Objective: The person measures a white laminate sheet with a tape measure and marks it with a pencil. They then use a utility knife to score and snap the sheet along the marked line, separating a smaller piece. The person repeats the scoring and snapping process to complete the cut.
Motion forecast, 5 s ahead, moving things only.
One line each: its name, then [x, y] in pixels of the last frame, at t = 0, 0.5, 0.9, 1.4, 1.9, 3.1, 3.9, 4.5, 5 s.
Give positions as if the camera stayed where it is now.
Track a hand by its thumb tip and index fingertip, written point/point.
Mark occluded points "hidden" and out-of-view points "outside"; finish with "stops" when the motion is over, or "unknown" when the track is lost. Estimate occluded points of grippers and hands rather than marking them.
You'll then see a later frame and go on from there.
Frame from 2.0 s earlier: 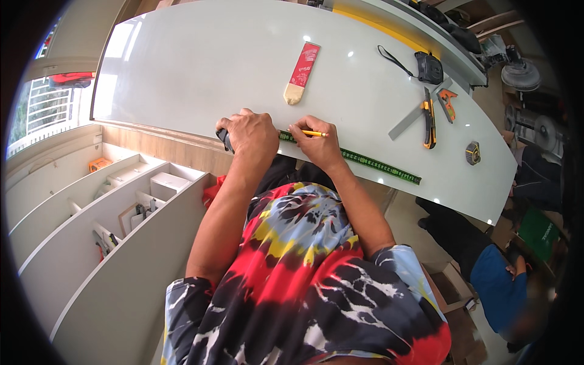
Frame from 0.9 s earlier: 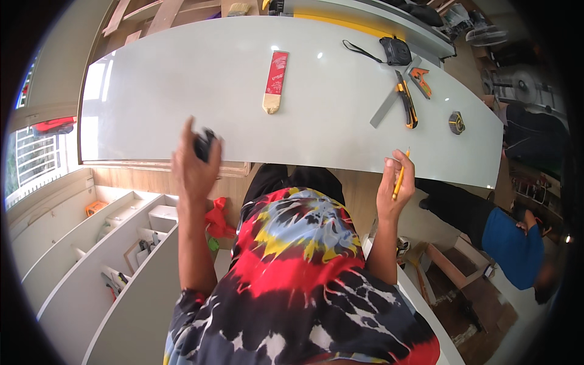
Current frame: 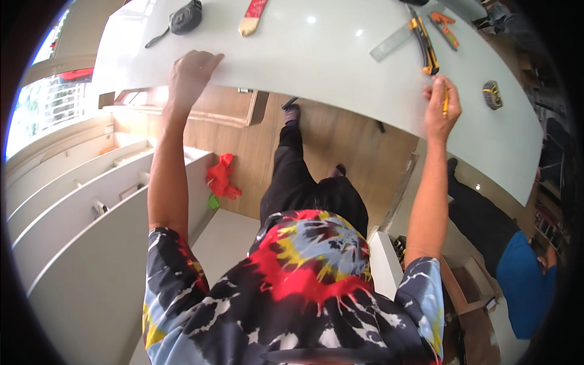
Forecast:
yellow pencil: [446, 100] [491, 87] [505, 106] [504, 86] [502, 101] [506, 108] outside outside [224, 14]
left hand: [219, 49]/[207, 52] [211, 21]/[191, 32] [200, 16]/[175, 23] [192, 12]/[169, 17] [198, 21]/[178, 30] [234, 51]/[229, 56] [253, 29]/[245, 35] [242, 30]/[228, 37] [236, 34]/[228, 39]
right hand: [437, 76]/[435, 73] [483, 51]/[480, 42] [502, 63]/[496, 49] [494, 35]/[486, 26] [495, 48]/[485, 37] [489, 72]/[493, 68] [255, 15]/outside [244, 24]/outside [242, 29]/outside

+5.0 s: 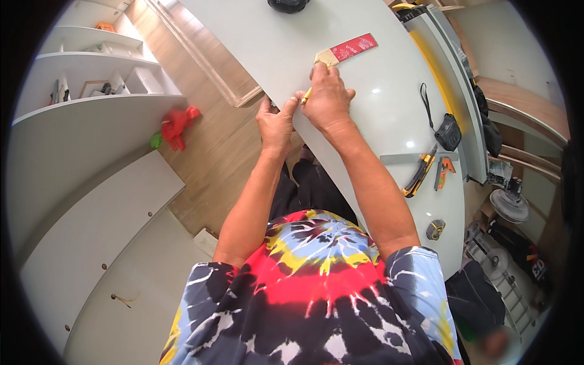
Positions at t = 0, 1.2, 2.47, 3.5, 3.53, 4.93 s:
yellow pencil: [308, 93] [308, 95] [426, 203] [423, 190] stops
left hand: [294, 97]/[284, 89] [296, 97]/[287, 90] [287, 93]/[273, 91] [290, 103]/[282, 107] stops
right hand: [298, 96]/[314, 78] [300, 95]/[317, 77] [421, 203]/[426, 194] [320, 112]/[323, 112] [312, 108]/[316, 108] [296, 104]/[308, 100]

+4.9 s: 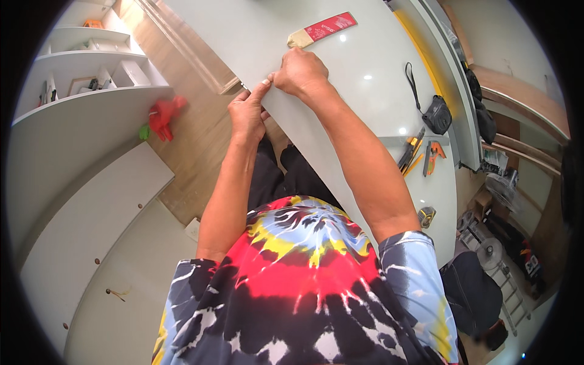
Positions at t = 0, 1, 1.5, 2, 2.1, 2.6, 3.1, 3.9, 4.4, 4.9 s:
yellow and black utility knife: [410, 153] [410, 153] [410, 153] [410, 153] [396, 175] [301, 127] [278, 100] [257, 116] [246, 109] [245, 109]
small metal piece: [245, 89] [246, 89] [240, 111] [236, 119] [241, 120] [232, 105] [239, 108] [239, 43] [236, 45] [235, 50]
left hand: [266, 83]/[263, 86] [265, 82]/[264, 85] [244, 85]/[241, 88] [241, 87]/[240, 92] [244, 89]/[241, 93] [252, 92]/[250, 98] [261, 103]/[254, 116] [255, 47]/[257, 41] [252, 49]/[254, 45] [251, 54]/[253, 50]
right hand: [273, 80]/[287, 75] [272, 78]/[286, 75] [320, 145]/[328, 142] [395, 159]/[404, 161] [394, 155]/[404, 156] [282, 113]/[299, 115] [267, 102]/[287, 104] [252, 116]/[251, 128] [241, 115]/[238, 127] [240, 116]/[236, 126]

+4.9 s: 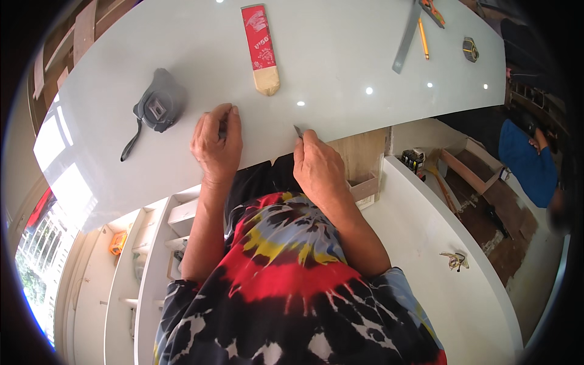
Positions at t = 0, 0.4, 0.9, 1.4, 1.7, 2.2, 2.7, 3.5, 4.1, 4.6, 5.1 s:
yellow and black utility knife: [308, 147] [309, 148] [324, 138] [322, 136] [322, 137] [325, 136] [318, 152] stops
small metal piece: [223, 129] [236, 131] hidden hidden hidden hidden [293, 154] [298, 150] [301, 151] [258, 149] [246, 146]
left hand: [232, 111]/[229, 108] [253, 120]/[244, 117] [284, 133]/[267, 139] [286, 133]/[270, 144] [291, 135]/[276, 145] [297, 136]/[289, 146] [294, 136]/[285, 147] [296, 136]/[288, 147] [296, 137]/[289, 148] [267, 129]/[260, 142] [257, 127]/[247, 138]
right hand: [299, 142]/[307, 150] [300, 144]/[309, 152] [300, 127]/[317, 126] [294, 128]/[311, 126] [301, 130]/[315, 130] [305, 131]/[319, 131] [307, 145]/[316, 153] [303, 148]/[311, 153] [302, 149]/[311, 154] [304, 153]/[312, 155] [309, 150]/[316, 155]

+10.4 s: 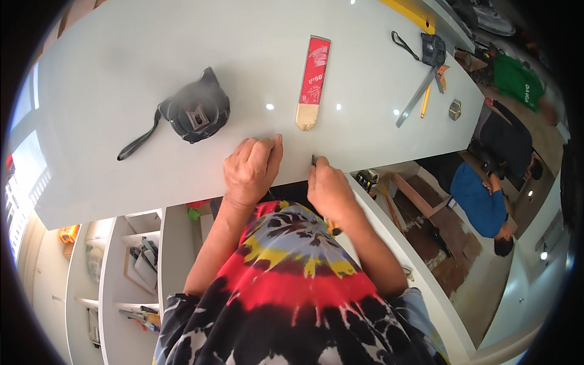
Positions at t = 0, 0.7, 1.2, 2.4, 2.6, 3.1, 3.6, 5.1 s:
yellow and black utility knife: [321, 181] [322, 180] [311, 169] [334, 203] [354, 196] [385, 184] [401, 165] [398, 146]
small metal piece: hidden [266, 147] [258, 138] [247, 132] [227, 122] hidden hidden hidden
left hand: [277, 139]/[268, 152] [279, 134]/[266, 144] [273, 125]/[262, 134] [262, 120]/[253, 127] [237, 117]/[229, 120] [333, 182]/[330, 176] [317, 163]/[313, 151] [343, 171]/[336, 168]
right hand: [312, 168]/[320, 173] [312, 167]/[320, 171] [307, 168]/[312, 163] [331, 207]/[335, 196] [351, 202]/[351, 195] [384, 187]/[380, 183] [399, 174]/[399, 155] [397, 153]/[393, 147]

